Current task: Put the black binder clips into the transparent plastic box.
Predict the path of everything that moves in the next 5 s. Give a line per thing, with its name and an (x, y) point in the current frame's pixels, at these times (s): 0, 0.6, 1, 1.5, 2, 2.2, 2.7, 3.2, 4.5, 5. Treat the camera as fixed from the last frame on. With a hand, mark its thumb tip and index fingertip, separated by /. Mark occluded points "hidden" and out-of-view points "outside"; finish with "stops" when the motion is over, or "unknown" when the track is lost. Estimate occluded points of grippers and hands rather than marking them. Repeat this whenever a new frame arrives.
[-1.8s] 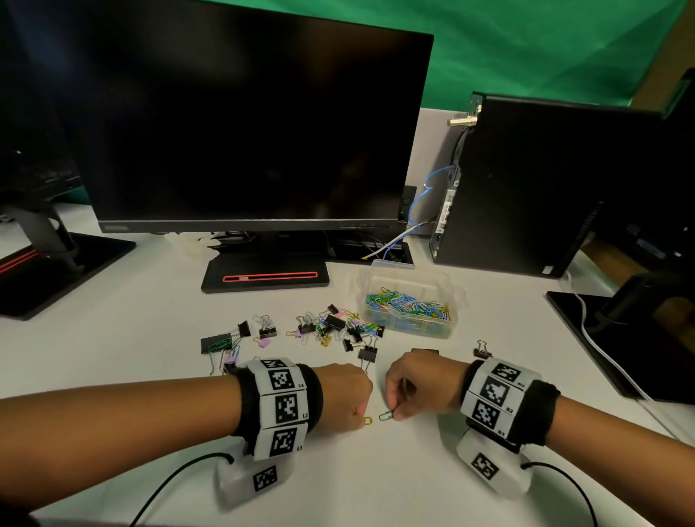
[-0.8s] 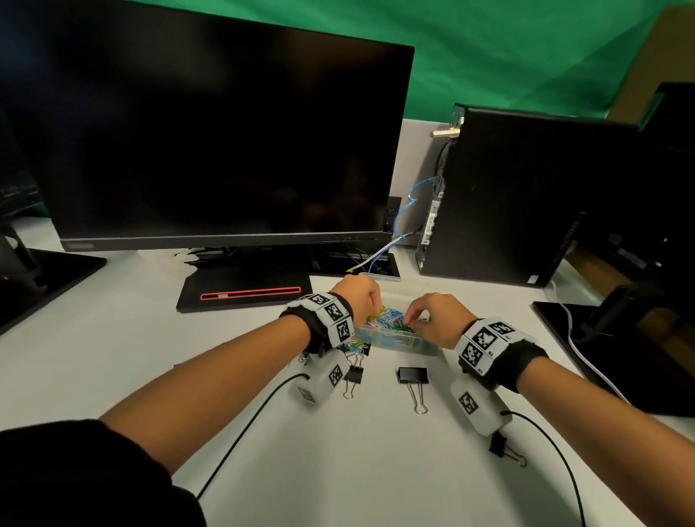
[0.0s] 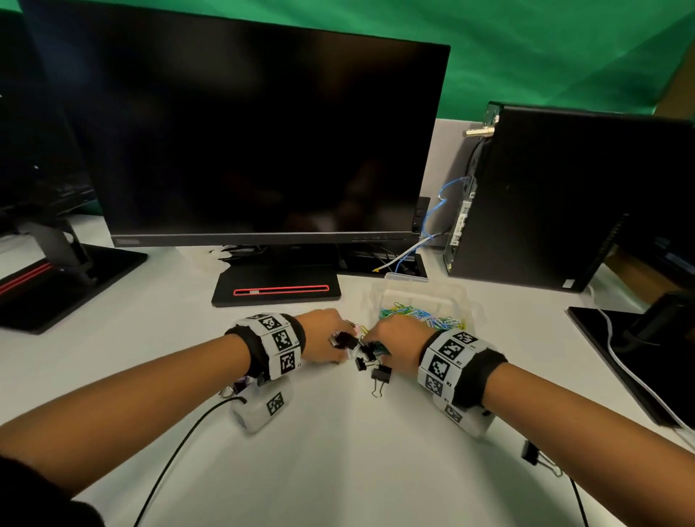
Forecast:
black binder clip: (381, 375) (405, 433) stops
left hand: (347, 355)/(350, 343) (368, 422)/(384, 392) (368, 361)/(380, 355) (374, 363)/(378, 363) (371, 366)/(371, 365) (375, 367)/(376, 366) (369, 376)/(376, 371) (361, 378)/(363, 372) (418, 301)/(410, 311) (325, 309)/(342, 305)
right hand: (386, 352)/(365, 341) (403, 363)/(400, 361) (403, 380)/(397, 367) (408, 380)/(403, 372) (419, 345)/(416, 339) (429, 326)/(428, 321) (431, 322)/(428, 311) (382, 385)/(366, 381) (441, 312)/(438, 317) (390, 314)/(379, 317)

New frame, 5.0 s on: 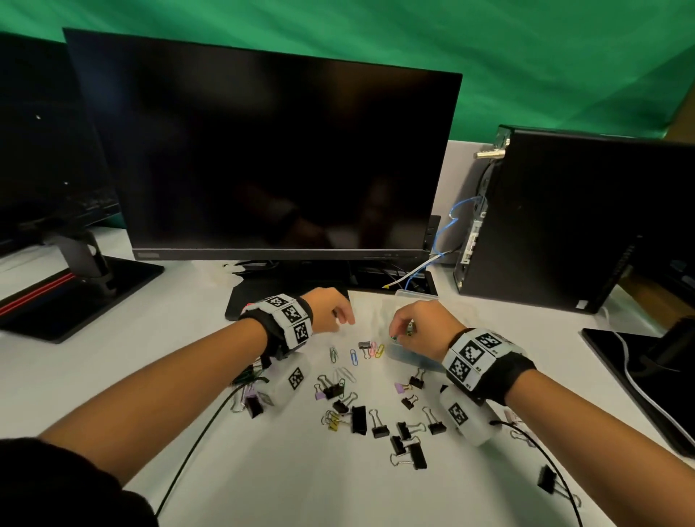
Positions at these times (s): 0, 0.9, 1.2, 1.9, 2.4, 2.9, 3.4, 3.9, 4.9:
left hand: (336, 325)/(353, 321) (342, 361)/(358, 350) (342, 379)/(357, 356) (351, 402)/(354, 373) (335, 393)/(344, 371) (338, 388)/(343, 368) (345, 385)/(342, 370) (345, 380)/(336, 369) (339, 379)/(340, 375)
right hand: (401, 331)/(390, 334) (366, 350)/(368, 347) (366, 360)/(368, 353) (365, 366)/(372, 361) (357, 376)/(369, 372) (356, 387)/(354, 380) (361, 377)/(358, 374) (372, 391)/(370, 384) (368, 389)/(360, 382)

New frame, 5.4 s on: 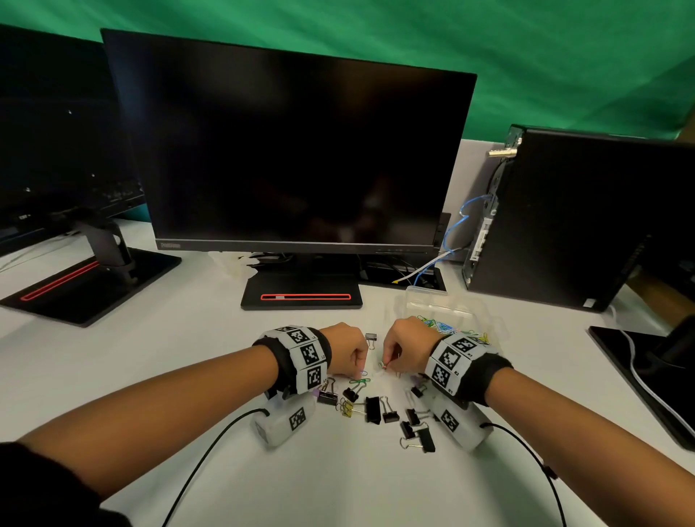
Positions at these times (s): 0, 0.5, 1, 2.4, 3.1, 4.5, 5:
black binder clip: (327, 398) (327, 398) (327, 398) (327, 398) (327, 398) (327, 430) (298, 446)
black binder clip: (372, 410) (372, 410) (372, 410) (372, 410) (372, 410) (413, 382) hidden
left hand: (362, 371)/(359, 365) (371, 376)/(365, 370) (367, 375)/(366, 370) (392, 322)/(392, 323) (418, 304)/(434, 312) (329, 432)/(331, 419) (298, 427)/(307, 424)
right hand: (387, 362)/(383, 361) (431, 322)/(428, 322) (411, 390)/(400, 384) (398, 388)/(394, 382) (456, 322)/(450, 325) (403, 388)/(411, 377) (354, 391)/(349, 387)

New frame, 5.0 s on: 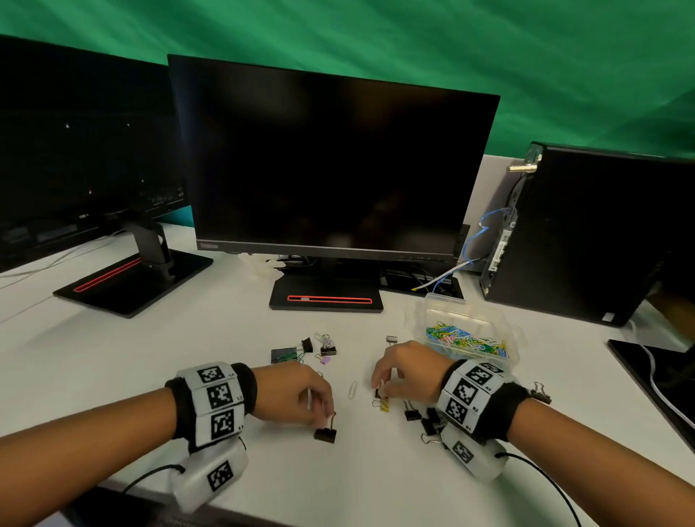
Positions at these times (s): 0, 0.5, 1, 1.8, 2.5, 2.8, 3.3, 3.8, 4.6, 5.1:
small black binder clip: (328, 350) (328, 350) (328, 350) (328, 350) (328, 350) (328, 350) (328, 350) (328, 350) (344, 339) (402, 377)
left hand: (326, 417)/(334, 415) (287, 349)/(287, 337) (273, 341)/(275, 345) (268, 358)/(288, 369) (309, 371)/(304, 363) (305, 371)/(302, 372) (317, 327)/(323, 321) (321, 333)/(324, 329) (319, 330)/(318, 330) (370, 303)/(369, 305)
right hand: (378, 387)/(372, 384) (350, 393)/(339, 385) (343, 383)/(343, 380) (321, 356)/(308, 353) (322, 360)/(324, 357) (351, 329)/(350, 328) (426, 316)/(420, 314) (395, 321)/(391, 317) (340, 344)/(352, 342) (397, 368)/(404, 352)

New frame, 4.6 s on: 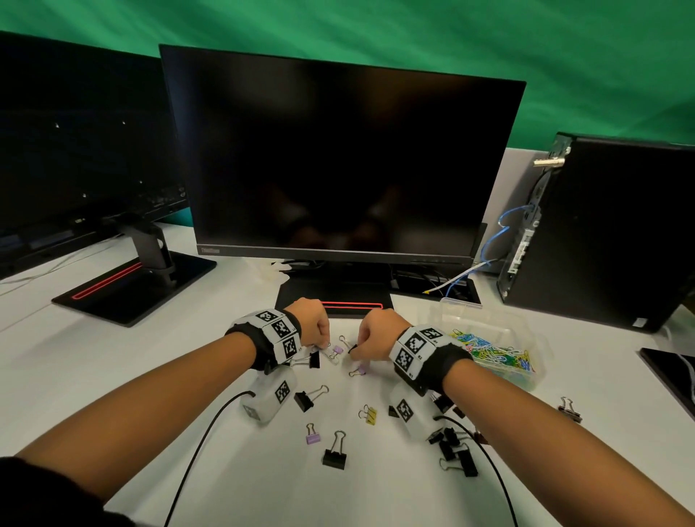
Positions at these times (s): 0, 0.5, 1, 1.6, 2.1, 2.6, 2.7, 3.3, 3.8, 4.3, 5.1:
large black binder clip: hidden hidden (508, 405) (508, 405) (508, 405) (508, 405) (507, 406) (500, 419) (500, 419) (470, 403) (449, 410)
black binder clip: (607, 502) (607, 502) (607, 502) (607, 502) (607, 502) (607, 502) (607, 502) (607, 502) (601, 495) (559, 484) (484, 464)
yellow binder clip: (370, 415) (370, 415) (370, 415) (370, 415) (370, 415) (370, 415) (370, 415) (370, 415) (370, 415) (370, 415) (386, 422)
black binder clip: (304, 401) hidden hidden hidden hidden hidden hidden hidden hidden hidden (384, 447)
small black binder clip: (569, 413) (569, 413) (569, 413) (569, 413) (569, 413) (526, 438) (524, 444) (524, 444) (524, 444) hidden hidden
small black binder clip: (354, 350) (416, 392) (465, 392) (465, 392) (465, 392) (465, 392) (465, 392) (465, 392) (465, 392) hidden hidden
left hand: (327, 340)/(326, 339) (381, 313)/(380, 314) (474, 328)/(471, 327) (463, 338)/(460, 340) (438, 374)/(442, 373) (428, 387)/(418, 383) (428, 383)/(422, 383) (460, 327)/(463, 332) (417, 394)/(424, 397) (316, 402)/(323, 359) (380, 466)/(391, 392)
right hand: (349, 356)/(362, 353) (411, 384)/(419, 365) (482, 331)/(480, 340) (524, 374)/(517, 372) (594, 400)/(580, 394) (535, 441)/(524, 429) (524, 418)/(508, 398) (541, 437)/(521, 408) (595, 513)/(590, 478) (481, 459)/(472, 427) (440, 443)/(420, 406)

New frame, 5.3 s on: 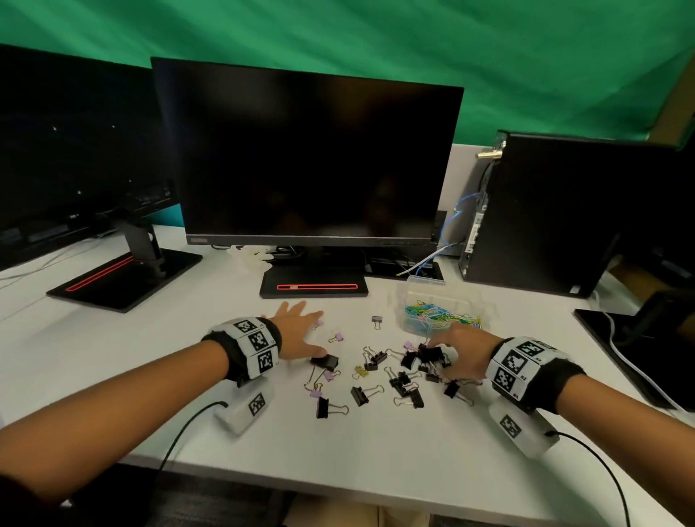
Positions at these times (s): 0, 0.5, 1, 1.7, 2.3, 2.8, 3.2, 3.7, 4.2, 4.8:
large black binder clip: (430, 354) (414, 354) (416, 353) hidden hidden hidden hidden hidden hidden hidden
large black binder clip: (325, 362) (336, 363) (339, 364) hidden hidden hidden hidden hidden hidden hidden
yellow binder clip: (361, 372) (361, 372) (361, 372) (376, 357) (387, 361) stops
bunch of black binder clips: hidden hidden hidden (400, 345) (441, 329) (463, 308) (482, 236) (462, 249) (460, 259) (449, 261)
left hand: (328, 354)/(322, 311) (359, 387)/(353, 333) (350, 405)/(350, 334) (375, 370)/(375, 359) (373, 320)/(374, 321) (421, 270)/(423, 271) (432, 278)/(439, 280) (437, 274)/(443, 273) (437, 283)/(443, 274) (427, 286)/(435, 290)
right hand: (439, 373)/(425, 346) (432, 382)/(414, 341) (427, 412)/(408, 336) (405, 386)/(390, 356) (434, 379)/(430, 358) (460, 375)/(451, 356) (478, 315)/(474, 296) (459, 294)/(452, 283) (464, 291)/(458, 291) (463, 299)/(462, 302)

